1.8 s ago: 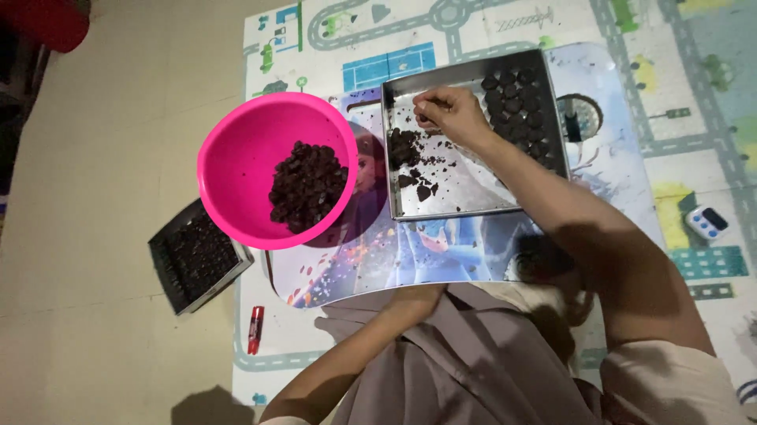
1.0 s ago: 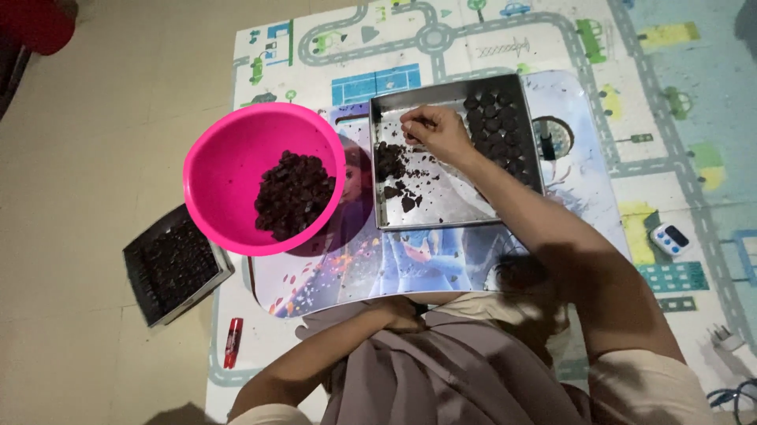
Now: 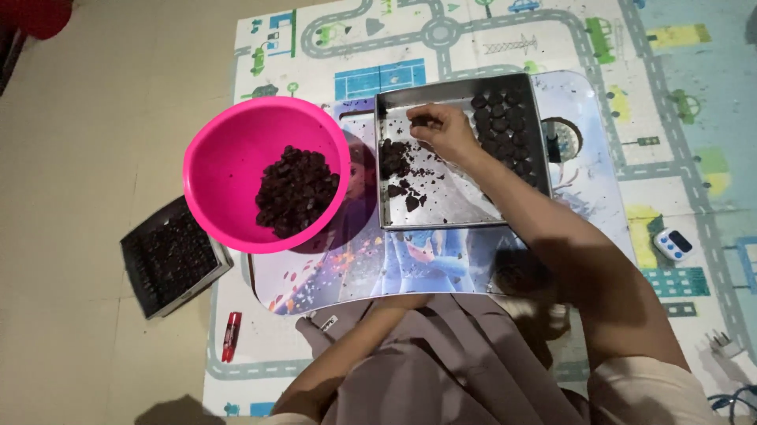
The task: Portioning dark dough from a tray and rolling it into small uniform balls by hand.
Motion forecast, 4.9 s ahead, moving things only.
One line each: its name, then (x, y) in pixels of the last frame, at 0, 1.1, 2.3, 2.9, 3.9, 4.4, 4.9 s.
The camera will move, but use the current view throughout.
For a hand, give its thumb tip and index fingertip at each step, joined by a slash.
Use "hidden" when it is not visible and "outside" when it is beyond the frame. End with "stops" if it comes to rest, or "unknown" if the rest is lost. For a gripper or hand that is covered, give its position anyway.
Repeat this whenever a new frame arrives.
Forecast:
left hand: (430, 294)/(425, 305) (419, 119)/(419, 108) (421, 117)/(421, 104) (423, 117)/(425, 106) (414, 113)/(414, 107) (409, 113)/(410, 114) (406, 109)/(417, 108)
right hand: (410, 135)/(407, 115) (413, 129)/(419, 83) (415, 125)/(415, 93) (418, 118)/(417, 102) (417, 121)/(411, 97) (412, 116)/(411, 102) (419, 113)/(417, 100)

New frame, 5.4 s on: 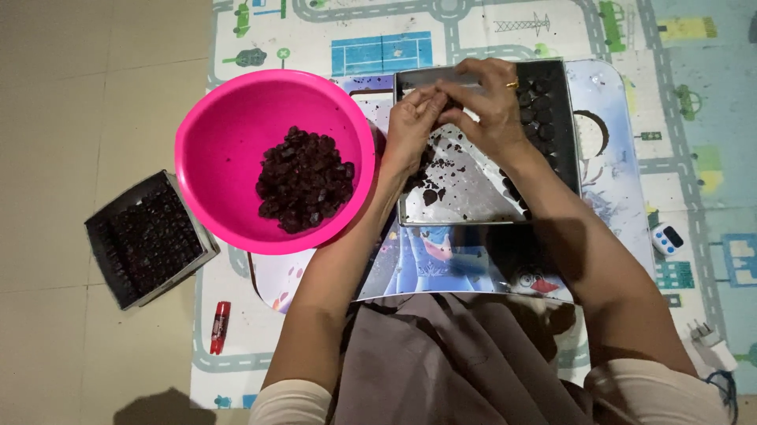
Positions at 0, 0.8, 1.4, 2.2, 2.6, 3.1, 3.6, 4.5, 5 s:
small dark dough ball: (448, 100) (450, 91) (452, 92) (447, 95) (449, 93) (457, 83) (452, 100) (452, 92) (451, 93)
left hand: (444, 98)/(446, 87) (441, 95)/(442, 93) (445, 94)/(446, 88) (441, 92)/(444, 81) (444, 96)/(447, 84) (466, 106)/(451, 66) (454, 109)/(456, 71) (449, 111)/(449, 78) (459, 111)/(449, 73)
right hand: (438, 110)/(445, 75) (445, 109)/(454, 75) (446, 106)/(453, 71) (443, 111)/(445, 73) (451, 96)/(449, 83) (461, 86)/(459, 86) (452, 96)/(444, 99) (456, 92)/(453, 89) (457, 91)/(455, 82)

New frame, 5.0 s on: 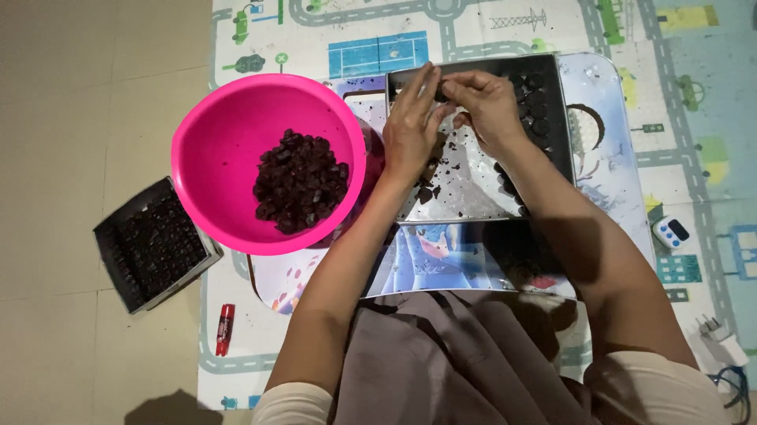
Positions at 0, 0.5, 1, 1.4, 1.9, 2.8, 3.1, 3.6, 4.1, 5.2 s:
small dark dough ball: (440, 90) (437, 88) (502, 67) (509, 128) (517, 197) hidden hidden hidden hidden hidden
dark dough lump: (425, 195) (425, 195) (425, 195) (425, 195) (425, 195) (425, 194) (422, 170) (429, 159) (438, 96) (437, 106)
left hand: (449, 108)/(436, 70) (434, 102)/(432, 67) (449, 99)/(418, 59) (419, 96)/(413, 69) (420, 97)/(419, 97) (401, 101)/(403, 93) (401, 96)/(391, 70) (406, 97)/(403, 69) (436, 100)/(436, 77) (440, 106)/(423, 63)
right hand: (445, 88)/(443, 79) (442, 84)/(444, 83) (506, 48)/(509, 47) (535, 80)/(557, 73) (520, 194)/(519, 189) (424, 199)/(426, 190) (422, 172)/(423, 162) (428, 158)/(428, 155) (441, 85)/(433, 94) (443, 89)/(422, 102)

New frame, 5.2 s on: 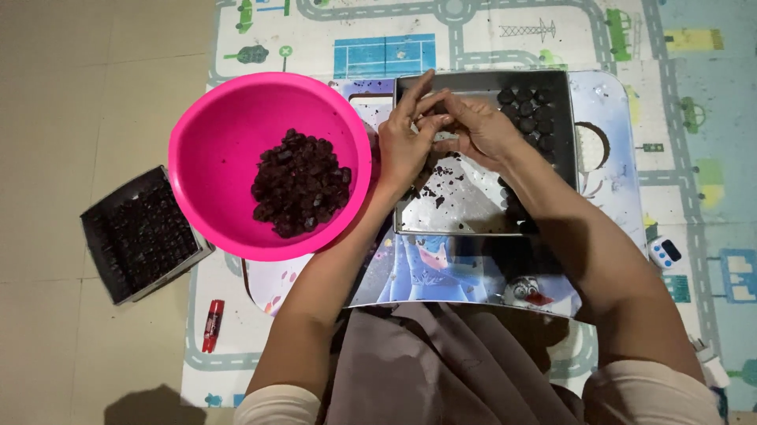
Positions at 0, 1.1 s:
dark dough lump: (440, 114) (436, 97)
left hand: (443, 115)/(428, 69) (430, 104)/(432, 89)
right hand: (447, 97)/(424, 109) (452, 93)/(445, 85)

